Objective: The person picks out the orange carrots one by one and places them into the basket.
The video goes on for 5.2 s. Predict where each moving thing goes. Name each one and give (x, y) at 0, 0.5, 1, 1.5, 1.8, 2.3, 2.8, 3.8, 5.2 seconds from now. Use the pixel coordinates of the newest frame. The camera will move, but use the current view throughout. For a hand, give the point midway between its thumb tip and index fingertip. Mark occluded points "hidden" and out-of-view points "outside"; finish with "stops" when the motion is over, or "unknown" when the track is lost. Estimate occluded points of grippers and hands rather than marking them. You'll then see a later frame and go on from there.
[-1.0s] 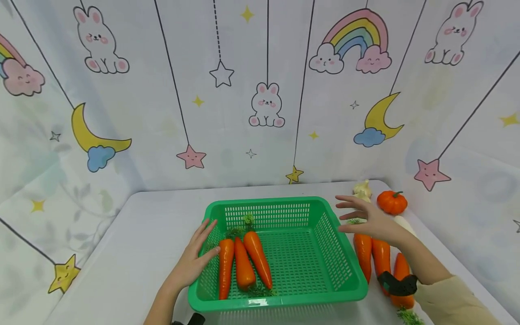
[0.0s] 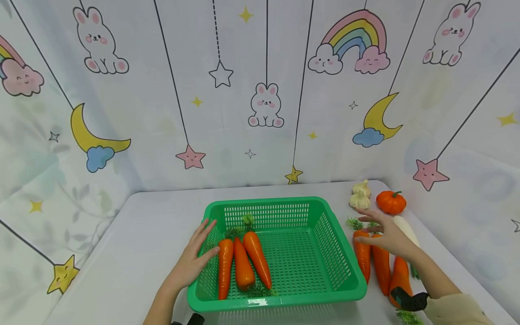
orange carrot: (362, 254) (362, 254) (362, 252) (359, 249) (359, 249) (361, 244) (362, 228) (317, 213) (280, 245)
right hand: (360, 224) (362, 233) (360, 241) (354, 245) (355, 244) (359, 236) (360, 218) (315, 203) (276, 236)

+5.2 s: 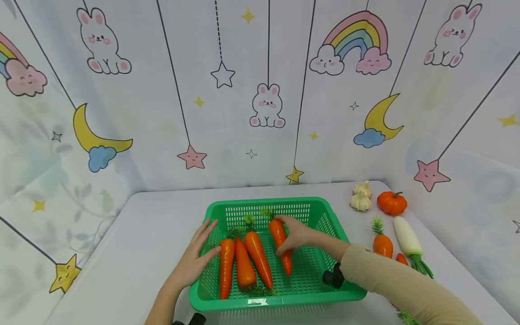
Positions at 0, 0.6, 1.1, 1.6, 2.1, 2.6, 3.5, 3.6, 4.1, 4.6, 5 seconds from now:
orange carrot: (281, 245) (279, 253) (278, 256) stops
right hand: (277, 236) (274, 244) (276, 245) (279, 237) (295, 224) (322, 217) (369, 223) (373, 225) (386, 241) (386, 248) (379, 248)

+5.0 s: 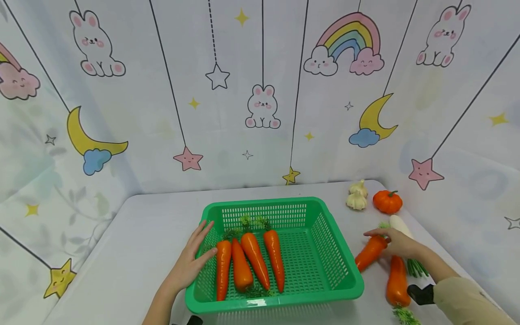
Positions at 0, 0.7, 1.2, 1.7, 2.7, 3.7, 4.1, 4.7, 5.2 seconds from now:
orange carrot: (368, 255) (363, 242) (369, 223) (358, 216) (311, 209) (296, 225) (299, 242) (296, 256) (296, 257)
right hand: (375, 247) (376, 243) (383, 229) (372, 220) (324, 216) (305, 235) (307, 253) (308, 265) (307, 252)

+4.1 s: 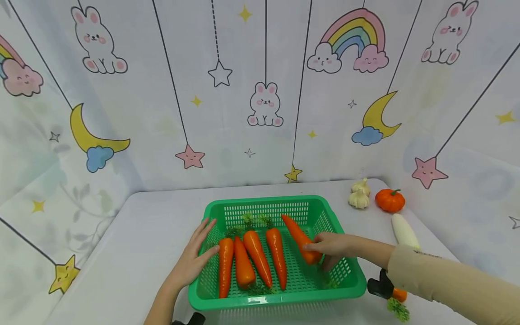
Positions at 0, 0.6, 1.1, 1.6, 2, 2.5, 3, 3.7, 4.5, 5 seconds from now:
orange carrot: (301, 240) (299, 254) stops
thick orange carrot: (396, 287) (396, 287) (396, 287) (396, 287) (396, 287) (396, 287) (396, 287) (395, 278) (391, 252) (368, 231)
right hand: (309, 252) (310, 264) (309, 251) (327, 229) (360, 228) (393, 237) (401, 257) (390, 269) (391, 244) (366, 220)

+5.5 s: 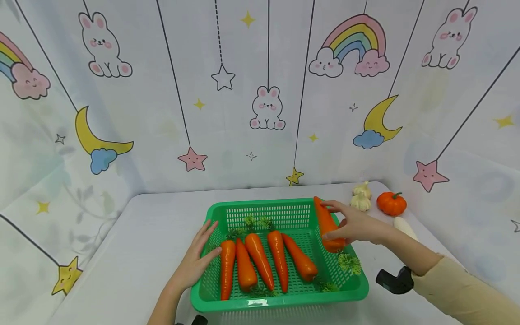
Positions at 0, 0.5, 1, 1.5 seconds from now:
thick orange carrot: (329, 227) (298, 238) (289, 251) (290, 259)
right hand: (325, 221) (292, 236) (283, 249) (282, 260)

